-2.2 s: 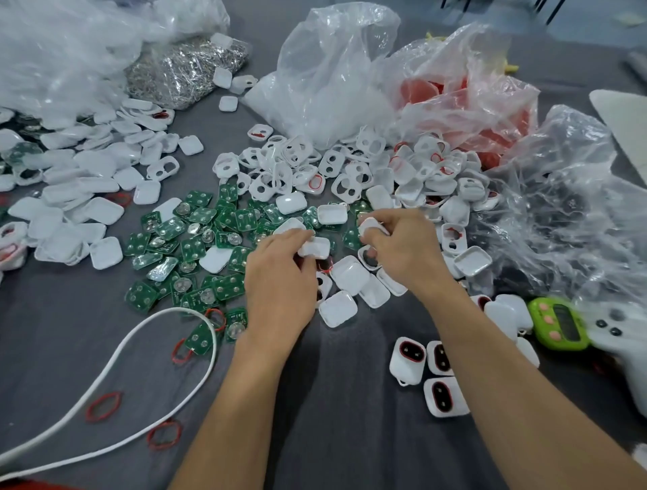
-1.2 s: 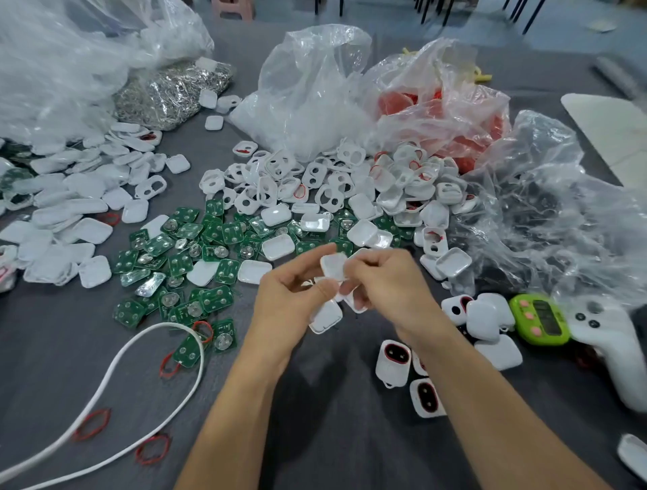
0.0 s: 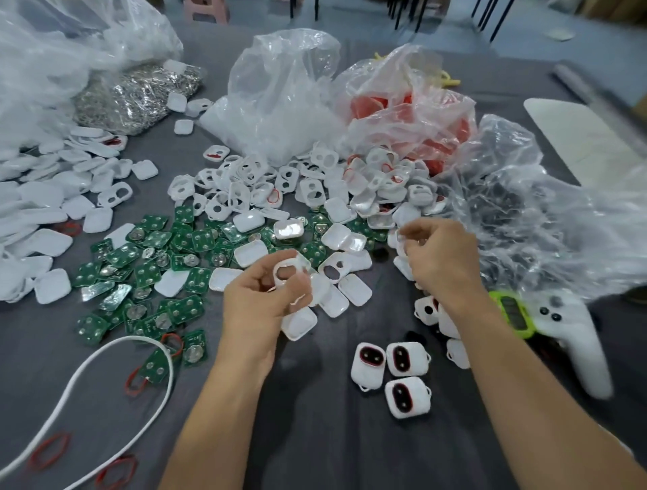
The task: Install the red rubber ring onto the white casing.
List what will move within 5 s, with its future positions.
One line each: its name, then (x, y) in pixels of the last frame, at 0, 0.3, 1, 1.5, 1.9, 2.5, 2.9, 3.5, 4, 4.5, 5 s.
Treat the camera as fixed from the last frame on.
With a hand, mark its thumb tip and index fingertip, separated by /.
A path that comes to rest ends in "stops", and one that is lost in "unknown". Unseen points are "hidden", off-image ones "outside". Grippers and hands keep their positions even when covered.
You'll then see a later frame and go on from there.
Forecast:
white front casing with cutouts: (291, 273) (259, 269) (264, 242) (271, 240) (320, 267) (354, 299) (361, 303) (368, 317) (376, 314) stops
red rubber ring: hidden hidden hidden hidden (360, 266) (375, 297) (370, 296) (371, 304) stops
left hand: (307, 276)/(297, 259) (274, 271)/(263, 242) (277, 248)/(273, 222) (279, 246)/(272, 222) (328, 278)/(331, 273) (356, 307)/(366, 300) (362, 304)/(366, 285) (370, 311)/(385, 291) (380, 304)/(399, 291) (377, 304)/(400, 292) (373, 302)/(400, 290)
right hand: (407, 240)/(398, 233) (401, 188)/(387, 165) (359, 179)/(349, 179) (341, 215)/(329, 217) (363, 278)/(360, 257) (370, 296)/(376, 285) (365, 297)/(374, 287) (370, 306)/(378, 296) (378, 306)/(388, 291) (376, 304)/(383, 287) (373, 300)/(384, 294)

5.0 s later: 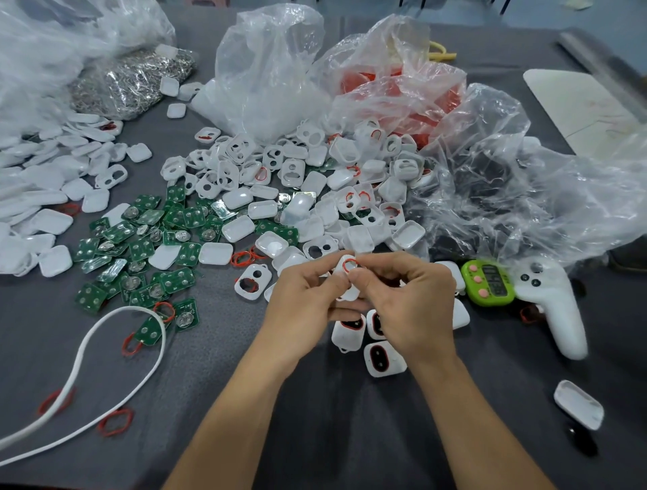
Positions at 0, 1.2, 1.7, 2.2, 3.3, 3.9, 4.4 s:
white front casing with cutouts: (347, 276) (345, 291) (353, 286) (351, 282) (346, 287) (348, 318) (352, 326)
red rubber ring: (350, 266) (347, 279) (356, 279) (357, 278) (350, 283) (353, 310) (357, 321)
left hand: (349, 268)/(372, 254) (348, 281)/(366, 267) (352, 276)/(363, 255) (356, 288)/(365, 259) (352, 293)/(367, 270) (348, 316)/(368, 302) (356, 326)/(374, 309)
right hand: (348, 265)/(356, 257) (357, 279)/(353, 269) (370, 287)/(364, 270) (359, 271)/(362, 277) (366, 280)/(357, 292) (361, 317)/(364, 312) (359, 333)/(356, 304)

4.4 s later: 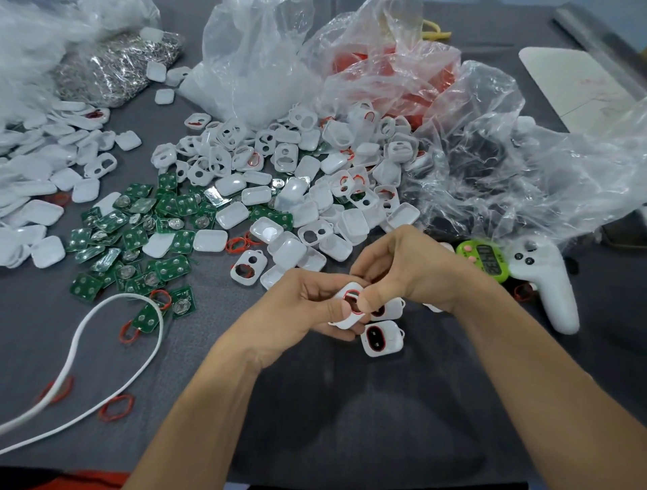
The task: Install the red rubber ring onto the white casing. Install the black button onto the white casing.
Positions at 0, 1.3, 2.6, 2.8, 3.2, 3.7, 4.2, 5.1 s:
white front casing with cutouts: (348, 305) (350, 222) (340, 213) (328, 205) (337, 210) (340, 214) (339, 213) (354, 223)
red rubber ring: (353, 300) (354, 218) (340, 205) (330, 198) (338, 203) (340, 205) (339, 204) hidden
clear bag of black buttons: (508, 172) (508, 172) (508, 172) (525, 173) (537, 177) (555, 170) (543, 170) (508, 173)
left hand: (352, 305)/(370, 288) (349, 228)/(360, 210) (337, 207)/(335, 190) (328, 203)/(311, 180) (336, 221)/(336, 194) (337, 223)/(341, 197) (338, 221)/(341, 197) (349, 223)/(353, 210)
right hand: (355, 311)/(352, 284) (356, 225)/(354, 197) (420, 173)/(414, 174) (483, 174)/(473, 172) (464, 190)/(456, 197) (499, 170)/(486, 173) (491, 165)/(473, 166) (398, 180)/(405, 164)

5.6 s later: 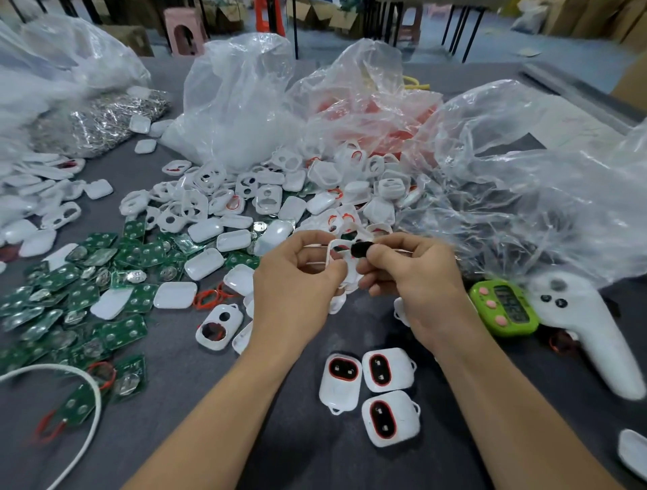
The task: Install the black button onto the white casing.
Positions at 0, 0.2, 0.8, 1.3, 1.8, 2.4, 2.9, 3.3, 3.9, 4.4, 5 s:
white front casing with cutouts: (342, 261) (343, 259) (345, 260) (343, 260) (349, 251) (350, 251) (327, 247) (290, 223) (295, 231) (299, 234) (314, 242)
black oval button: (361, 249) (345, 255) (344, 261) (341, 260) (352, 238) (348, 249) (312, 231) (286, 218) (290, 225) (295, 228) (310, 235)
left hand: (341, 263)/(338, 243) (343, 268)/(339, 244) (341, 268)/(346, 258) (338, 257)/(349, 254) (358, 263)/(361, 238) (360, 263)/(348, 227) (331, 250)/(339, 229) (276, 223)/(299, 208) (283, 225)/(304, 211) (289, 227)/(309, 213) (312, 246)/(324, 215)
right hand: (370, 252)/(370, 250) (358, 259)/(359, 260) (348, 256)/(348, 249) (350, 255)/(352, 252) (357, 253)/(354, 242) (360, 258)/(351, 251) (333, 265)/(326, 237) (402, 269)/(392, 264) (403, 262)/(397, 267) (391, 275)/(398, 267) (340, 250)/(342, 243)

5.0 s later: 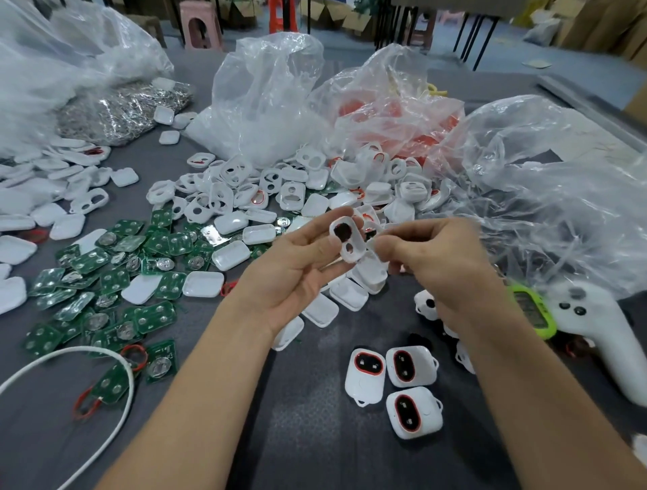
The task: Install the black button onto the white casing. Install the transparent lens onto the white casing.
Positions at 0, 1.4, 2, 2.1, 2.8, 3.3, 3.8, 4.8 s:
white front casing with cutouts: (347, 238) (356, 248) (354, 246) (353, 244) (361, 247) (360, 247) (269, 202) (220, 198)
black oval button: (343, 231) (354, 243) (353, 240) (353, 238) (360, 238) (359, 238) (264, 195) (213, 194)
small white button insert: (371, 243) (360, 261) (357, 259) (356, 257) (363, 260) (362, 260) (275, 213) (229, 205)
left hand: (345, 242)/(357, 212) (354, 253)/(364, 226) (354, 255)/(368, 222) (359, 252)/(366, 219) (361, 242)/(378, 219) (362, 245)/(375, 219) (263, 198)/(277, 180) (209, 199)/(222, 179)
right hand: (369, 247)/(373, 241) (355, 252)/(359, 236) (350, 246)/(359, 251) (351, 248)/(378, 248) (358, 251)/(349, 243) (355, 257)/(351, 243) (354, 185)/(341, 180) (309, 198)/(288, 178)

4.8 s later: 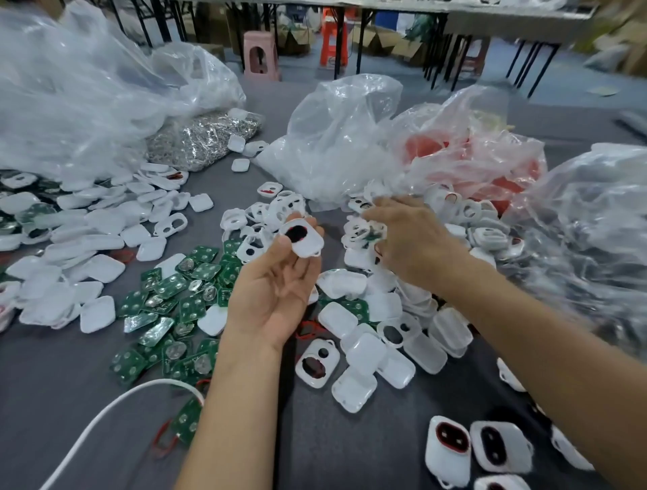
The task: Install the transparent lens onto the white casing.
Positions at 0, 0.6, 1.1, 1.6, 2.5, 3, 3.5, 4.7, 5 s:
white front casing with cutouts: (302, 237) (334, 245) (410, 286) (404, 277) (417, 287) (414, 282) (406, 274) (331, 240) (375, 263)
black oval button: (296, 233) (329, 239) (405, 279) hidden hidden (411, 273) (402, 266) (328, 235) (373, 255)
translucent lens insert: hidden (405, 269) (420, 276) (407, 275) (416, 282) (414, 281) (406, 273) (331, 239) (375, 262)
small white button insert: (310, 245) (341, 254) hidden hidden hidden hidden hidden hidden hidden
green circuit board: hidden hidden hidden hidden hidden hidden hidden (381, 289) (429, 276)
left hand: (292, 238)/(306, 219) (324, 245)/(338, 226) (409, 293)/(413, 257) (396, 282)/(409, 250) (414, 280)/(427, 265) (422, 283)/(423, 255) (411, 275)/(414, 248) (320, 238)/(339, 221) (368, 257)/(383, 239)
right hand: (383, 239)/(362, 216) (394, 285)/(400, 273) (428, 274)/(430, 265) (434, 287)/(433, 276) (436, 288)/(436, 295) (446, 278)/(446, 257) (461, 270)/(464, 253) (398, 281)/(387, 282) (435, 278)/(438, 275)

